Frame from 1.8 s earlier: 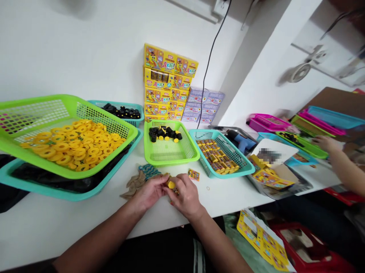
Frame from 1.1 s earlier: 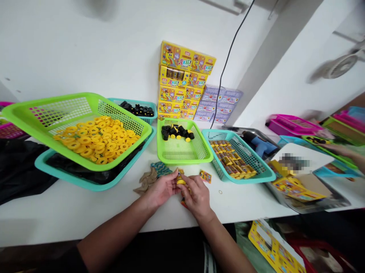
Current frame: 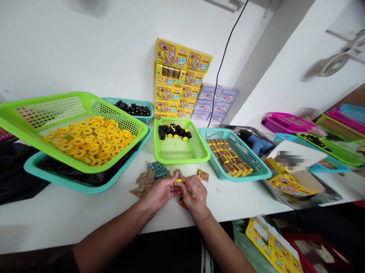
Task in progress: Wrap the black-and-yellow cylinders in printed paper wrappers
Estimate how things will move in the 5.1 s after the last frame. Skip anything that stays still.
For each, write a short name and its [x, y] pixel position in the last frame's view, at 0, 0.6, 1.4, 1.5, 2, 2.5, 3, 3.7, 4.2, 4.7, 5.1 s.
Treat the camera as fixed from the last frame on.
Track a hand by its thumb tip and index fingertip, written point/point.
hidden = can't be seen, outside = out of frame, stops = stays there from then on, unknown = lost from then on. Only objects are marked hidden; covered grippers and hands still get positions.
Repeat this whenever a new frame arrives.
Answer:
printed paper wrapper: hidden hidden hidden hidden hidden [182, 182] [182, 182] [190, 189] [183, 186] [181, 173] [177, 175]
left hand: [177, 174]/[180, 178] [177, 174]/[182, 177] [177, 174]/[180, 177] [177, 175]/[179, 176] [179, 176]/[181, 178] [185, 185]/[180, 189] [156, 179]/[157, 170] [185, 191]/[180, 192] [180, 185]/[176, 191] [182, 174]/[181, 181] [182, 179]/[176, 183]
right hand: [180, 183]/[178, 177] [182, 181]/[180, 175] [182, 182]/[179, 180] [180, 183]/[178, 177] [177, 186]/[179, 179] [233, 156]/[237, 154] [203, 189]/[204, 192] [192, 196]/[193, 186] [192, 191]/[189, 188] [187, 167]/[190, 171] [165, 138]/[164, 133]

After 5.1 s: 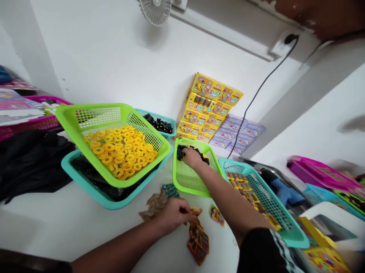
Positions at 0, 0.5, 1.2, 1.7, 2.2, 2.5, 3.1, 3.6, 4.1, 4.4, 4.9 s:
printed paper wrapper: [195, 212] [194, 212] [200, 212] [207, 224] [209, 232] [208, 227] [212, 236] [214, 227] [207, 205] [201, 170] [204, 169]
black-and-yellow cylinder: hidden [194, 179] [209, 205] [208, 221] [218, 231] [208, 228] [201, 228] [202, 232] [199, 218] [196, 176] [198, 176]
left hand: [199, 216]/[189, 219] [197, 217]/[186, 215] [195, 209]/[192, 212] [195, 216]/[196, 218] [199, 224]/[193, 225] [207, 222]/[203, 218] [204, 220]/[201, 219] [207, 221]/[204, 221] [207, 199]/[201, 203] [201, 165]/[196, 171] [199, 164]/[196, 170]
right hand: [183, 160]/[183, 154] [194, 180]/[192, 175] [218, 210]/[211, 199] [212, 225]/[208, 201] [217, 232]/[222, 221] [207, 232]/[210, 217] [198, 240]/[208, 216] [207, 240]/[207, 223] [207, 218]/[207, 212] [204, 177]/[204, 175] [206, 174]/[206, 173]

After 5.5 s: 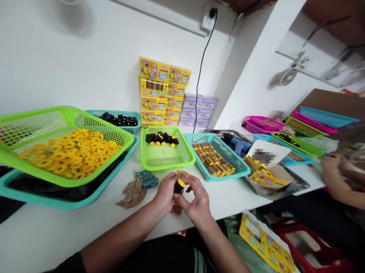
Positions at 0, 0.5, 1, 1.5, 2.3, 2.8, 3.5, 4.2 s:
printed paper wrapper: [183, 175] [187, 178] [185, 179] [189, 191] [192, 197] [192, 192] [191, 199] [191, 199]
black-and-yellow cylinder: [179, 186] [178, 189] [191, 188] [204, 187] [202, 189] [196, 202] [203, 198] [199, 195]
left hand: [183, 173]/[180, 176] [184, 177]/[180, 178] [185, 178]/[183, 183] [193, 194]/[187, 194] [193, 194]/[189, 195] [192, 191]/[188, 192] [194, 203]/[186, 201] [193, 205]/[187, 201]
right hand: [177, 193]/[181, 180] [178, 197]/[181, 183] [188, 193]/[195, 184] [198, 194]/[205, 182] [205, 188]/[204, 183] [195, 198]/[194, 195] [204, 194]/[202, 190] [200, 191]/[201, 190]

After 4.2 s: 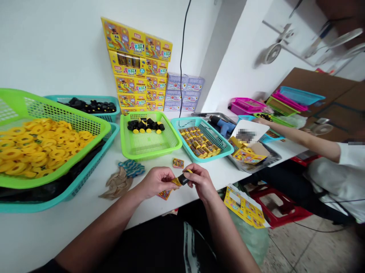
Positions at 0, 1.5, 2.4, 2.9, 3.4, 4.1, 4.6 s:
printed paper wrapper: [177, 182] [172, 181] [172, 177] [173, 177] [171, 174] [168, 169] [167, 170]
black-and-yellow cylinder: [185, 177] [178, 174] [173, 175] [174, 175] [174, 172] [169, 171] [168, 171]
left hand: [179, 187]/[173, 185] [176, 178]/[175, 175] [172, 170]/[170, 173] [173, 169]/[171, 173] [170, 166]/[171, 167] [167, 164]/[169, 163] [167, 165]/[169, 165]
right hand: [185, 174]/[186, 172] [176, 174]/[179, 170] [175, 174]/[174, 168] [178, 171]/[179, 168] [175, 175]/[177, 167] [169, 177]/[170, 165] [171, 175]/[169, 166]

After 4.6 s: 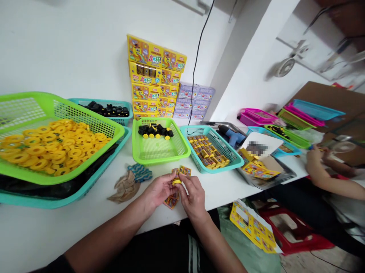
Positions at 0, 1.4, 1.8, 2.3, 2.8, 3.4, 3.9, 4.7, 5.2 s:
printed paper wrapper: [176, 178] [179, 179] [177, 176] [186, 169] hidden hidden hidden hidden hidden
black-and-yellow cylinder: [176, 180] [180, 179] [177, 177] [186, 169] hidden hidden hidden hidden hidden
left hand: [175, 173]/[178, 173] [179, 175]/[181, 177] [179, 174]/[177, 171] [178, 170]/[176, 168] [161, 177]/[156, 183] [141, 178]/[141, 181] unknown
right hand: [180, 184]/[179, 174] [184, 182]/[183, 178] [177, 182]/[179, 174] [186, 171]/[187, 165] [190, 166]/[190, 169] [183, 184]/[185, 189] [176, 197]/[178, 187] [177, 169]/[177, 168] unknown

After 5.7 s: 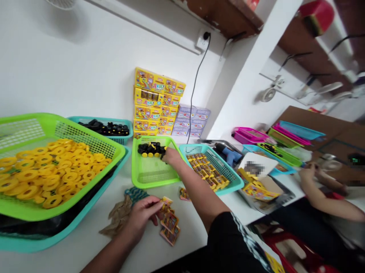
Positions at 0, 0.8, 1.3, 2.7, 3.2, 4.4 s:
printed paper wrapper: [166, 202] [168, 212] [169, 211] [164, 216] [168, 208] [159, 200]
black-and-yellow cylinder: [163, 157] [177, 205] [173, 204] [166, 212] [171, 205] [159, 201]
left hand: [166, 202]/[165, 206] [171, 216]/[164, 213] [169, 210]/[168, 209] [164, 204]/[166, 204] [162, 198]/[165, 198] [157, 196]/[160, 195]
right hand: [160, 154]/[163, 152] [176, 202]/[184, 200] [170, 201]/[181, 200] [166, 209]/[168, 207] [172, 208]/[174, 204] [161, 210]/[159, 198]

